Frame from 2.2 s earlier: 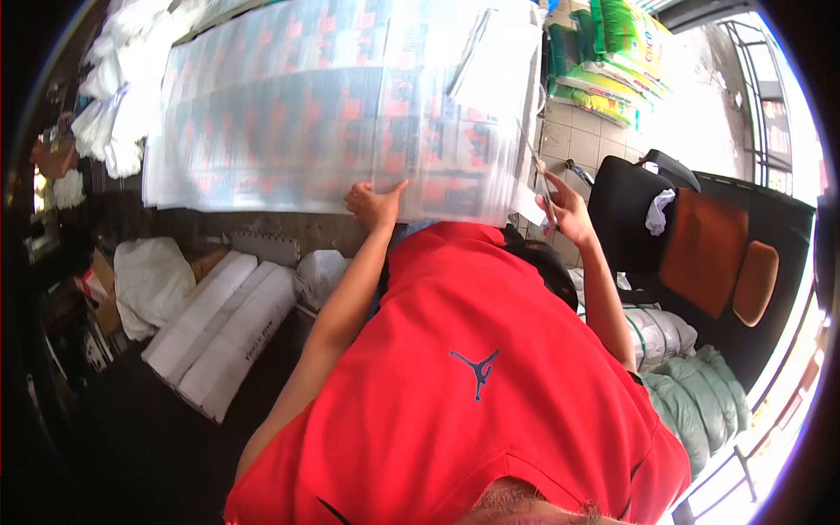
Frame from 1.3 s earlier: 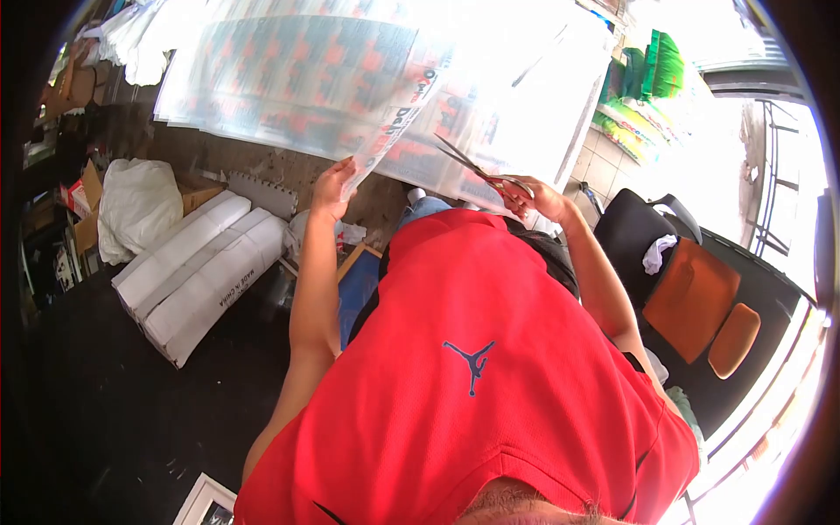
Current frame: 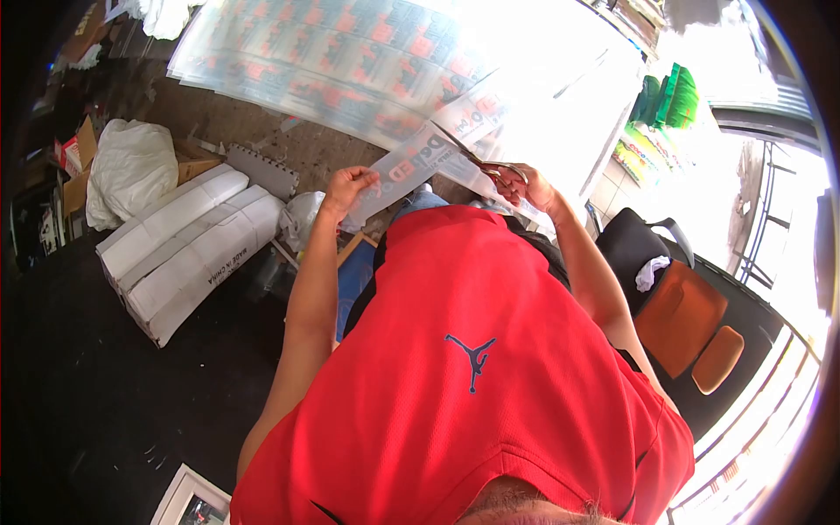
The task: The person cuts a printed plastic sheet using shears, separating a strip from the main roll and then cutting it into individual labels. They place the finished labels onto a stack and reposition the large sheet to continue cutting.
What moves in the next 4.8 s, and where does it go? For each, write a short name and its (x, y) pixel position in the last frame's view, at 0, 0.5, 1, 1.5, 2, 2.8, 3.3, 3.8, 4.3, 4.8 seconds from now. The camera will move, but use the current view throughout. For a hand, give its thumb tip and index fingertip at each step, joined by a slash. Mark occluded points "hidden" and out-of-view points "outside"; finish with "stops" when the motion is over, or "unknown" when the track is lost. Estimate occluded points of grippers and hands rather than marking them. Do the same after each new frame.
metal shears: (478, 161) (460, 158) (458, 143) (575, 165) (584, 185) (622, 231) (621, 187) (616, 173) (578, 183) (500, 206)
large printed plastic sheet: (391, 72) (391, 72) (391, 72) (391, 72) (391, 72) (391, 72) (439, 62) (423, 79) (405, 59) (407, 51)
printed plastic label strip: (420, 155) (398, 165) (386, 178) (487, 100) (497, 85) (618, 80) (608, 89) hidden hidden hidden
left hand: (376, 172)/(377, 175) (371, 173)/(373, 173) (354, 171)/(356, 173) (470, 99)/(462, 98) (483, 119)/(455, 95) (615, 84)/(595, 61) (461, 182)/(454, 187) (416, 164)/(414, 167) (367, 129)/(366, 135) (369, 99)/(377, 103)
right hand: (503, 165)/(496, 179) (479, 169)/(464, 161) (484, 159)/(460, 144) (580, 194)/(577, 160) (583, 212)/(586, 185) (615, 253)/(622, 230) (616, 188)/(619, 180) (617, 163)/(608, 160) (573, 191)/(574, 179) (486, 215)/(498, 207)

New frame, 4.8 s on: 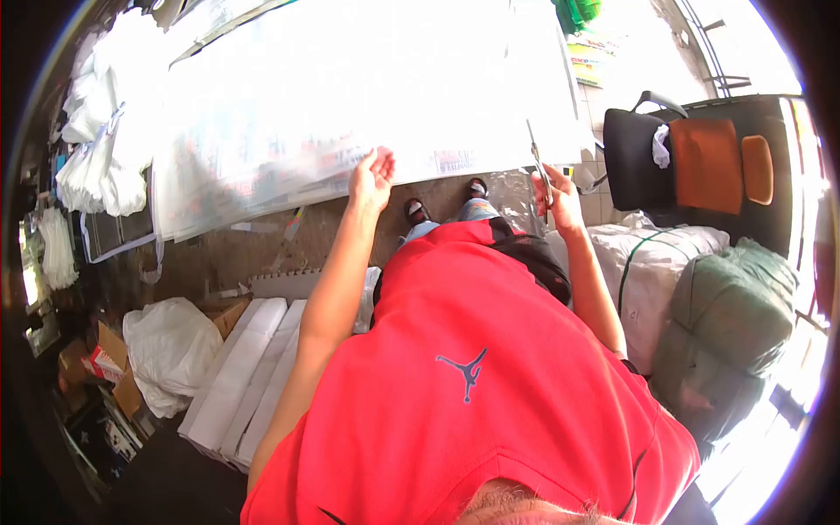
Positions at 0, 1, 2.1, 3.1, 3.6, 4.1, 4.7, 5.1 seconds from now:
metal shears: (538, 160) (568, 179) (572, 114) (532, 141) (525, 145) (504, 146) (436, 147) (381, 155)
large printed plastic sheet: (361, 98) (403, 111) (460, 78) (476, 77) (473, 66) (469, 71) (449, 77) (371, 140)
left hand: (371, 146)/(379, 146) (391, 175)/(397, 173) (494, 154)/(482, 154) (487, 167)/(473, 171) (486, 167)/(473, 169) (488, 169)/(474, 172) (495, 171)/(477, 173) (493, 184)/(487, 178)
right hand: (535, 172)/(535, 163) (584, 196)/(570, 183) (595, 109)/(580, 115) (554, 139)/(533, 139) (547, 146)/(524, 144) (524, 146)/(501, 145) (444, 144)/(431, 148) (389, 145)/(381, 151)

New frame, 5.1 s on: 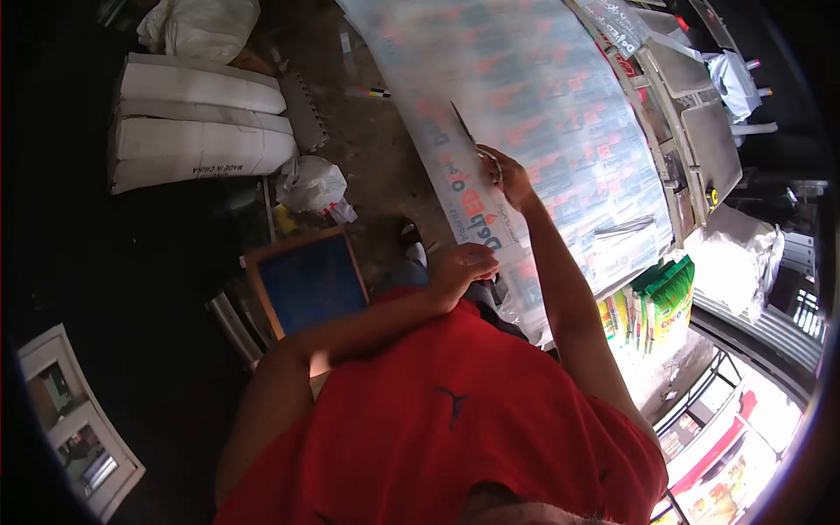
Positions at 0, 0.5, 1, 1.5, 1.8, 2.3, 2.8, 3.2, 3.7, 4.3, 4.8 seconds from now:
metal shears: (475, 147) (470, 138) (477, 124) (460, 115) (441, 104) (431, 73) (416, 44) (406, 21) (396, 11) outside outside
large printed plastic sheet: (518, 125) (528, 121) (518, 130) (514, 133) (517, 133) (508, 127) (511, 99) (501, 81) (505, 78) stops
left hand: (490, 257)/(491, 250) (422, 113)/(401, 110) (436, 106)/(435, 95) (428, 113)/(425, 101) (417, 108)/(415, 97) (425, 117)/(423, 106) (423, 114)/(421, 103) (418, 110)/(420, 101) (416, 119)/(420, 103) (406, 120)/(417, 103) (407, 117)/(416, 100)
right hand: (488, 151)/(478, 146) (486, 154)/(475, 138) (500, 143)/(483, 128) (480, 124)/(465, 121) (457, 123)/(449, 113) (444, 83)/(436, 79) (428, 52)/(420, 49) (417, 23)/(409, 24) (406, 12)/(399, 12) outside outside

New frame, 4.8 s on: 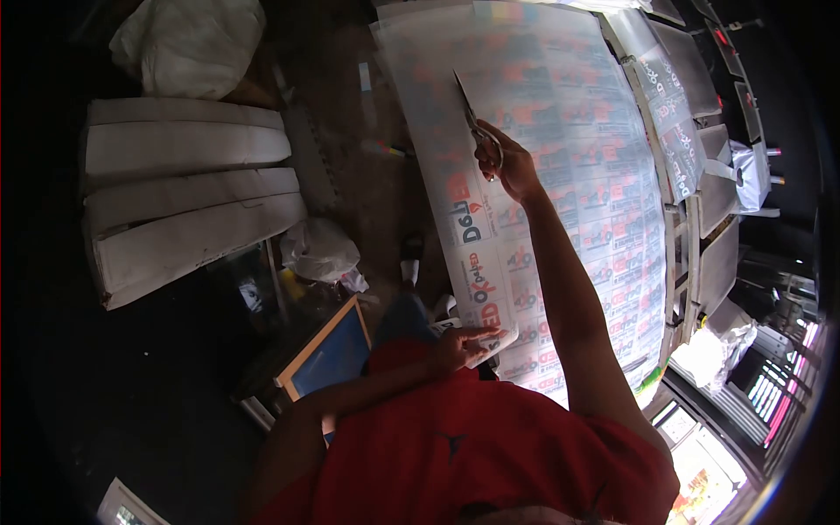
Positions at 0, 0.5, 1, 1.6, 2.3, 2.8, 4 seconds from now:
metal shears: (474, 122) (464, 77) (466, 9) outside (667, 446) (618, 459) (656, 461)
large printed plastic sheet: (551, 177) (549, 172) (561, 176) (534, 215) stops
long printed plastic label strip: hidden hidden hidden (461, 166) (672, 405) (697, 456) (694, 444)
left hand: (488, 348)/(498, 327) (485, 356)/(497, 335) (488, 352)/(501, 331) (492, 343)/(503, 323) (691, 409)/(695, 401) (721, 462)/(724, 437) unknown
right hand: (487, 139)/(478, 122) (476, 80)/(465, 71) (478, 18)/(462, 16) outside (651, 468)/(664, 438) (603, 483)/(609, 451) (650, 451)/(645, 451)

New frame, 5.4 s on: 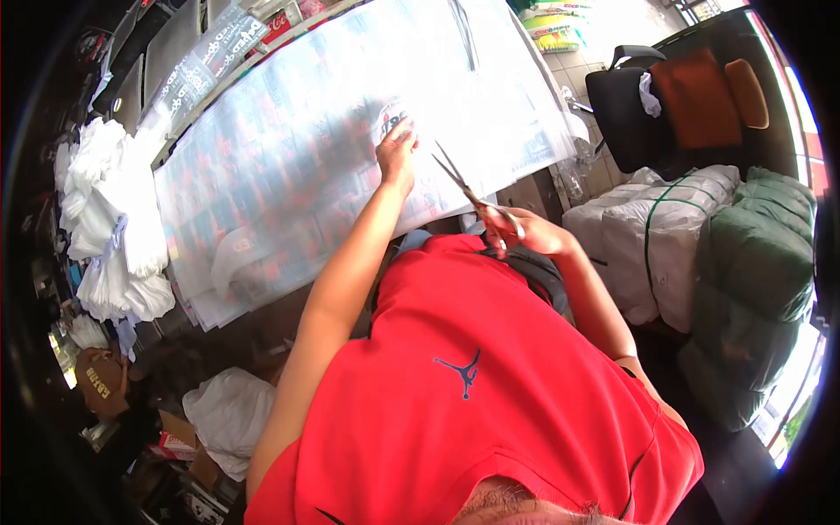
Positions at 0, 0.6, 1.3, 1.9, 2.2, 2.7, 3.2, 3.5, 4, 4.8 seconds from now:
metal shears: (472, 198) (434, 171) (417, 150) (453, 135) (418, 196) (372, 196) (374, 194) (378, 191) (369, 162) (409, 209)
long printed plastic label strip: (361, 164) (368, 147) (363, 147) (378, 141) (332, 168) (309, 197) (312, 194) (316, 196) (317, 203) (324, 199)
left hand: (412, 129)/(410, 114) (415, 139)/(407, 125) (408, 143)/(400, 129) (388, 155)/(384, 142) (333, 169)/(332, 161) (354, 167)/(348, 160) (361, 165)/(355, 158) (366, 169)/(361, 162) (370, 178)/(365, 171) (334, 187)/(326, 182)
right hand: (490, 208)/(492, 231) (441, 192)/(435, 167) (422, 160)/(421, 150) (453, 156)/(455, 133) (435, 205)/(427, 196) (379, 208)/(375, 195) (378, 209)/(379, 192) (387, 209)/(382, 188) (374, 175)/(373, 162) (423, 218)/(415, 207)

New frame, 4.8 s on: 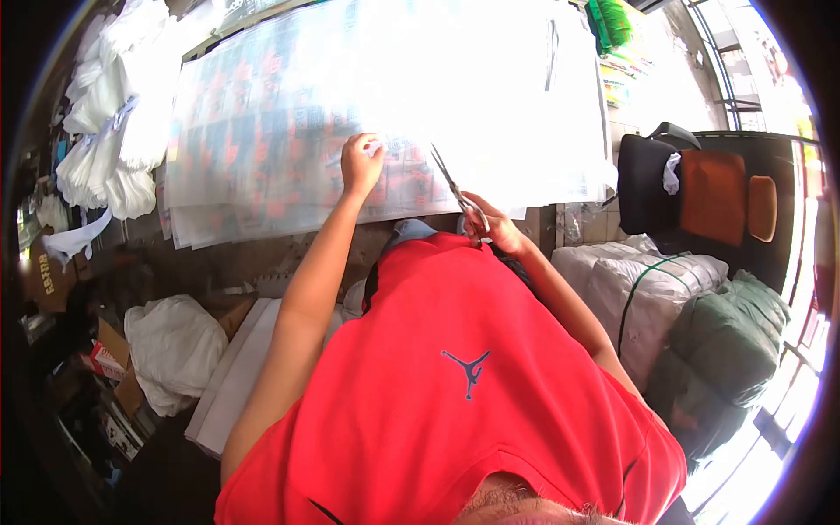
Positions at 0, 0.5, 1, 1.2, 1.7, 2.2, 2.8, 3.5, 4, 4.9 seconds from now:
metal shears: (457, 193) (439, 176) (432, 166) (431, 166) (437, 149) (480, 133) (588, 193) (609, 186) (613, 214) (653, 190)
long printed plastic label strip: (367, 151) (376, 143) (380, 132) (379, 131) (385, 139) (409, 152) (496, 131) (499, 116) (538, 131) (547, 131)
left hand: (382, 143)/(376, 135) (407, 145)/(411, 153) (415, 129)/(417, 135) (416, 131)/(417, 135) (426, 142)/(423, 145) (448, 147)/(449, 151) (532, 132)/(530, 139) (481, 125)/(477, 102) (517, 131)/(525, 113) (530, 133)/(532, 119)
right hand: (471, 206)/(460, 193) (448, 197)/(442, 177) (438, 182)/(436, 169) (437, 182)/(435, 167) (439, 166)/(440, 150) (488, 151)/(484, 133) (586, 211)/(589, 191) (605, 206)/(609, 184) (606, 224)/(615, 208) (650, 196)/(653, 184)

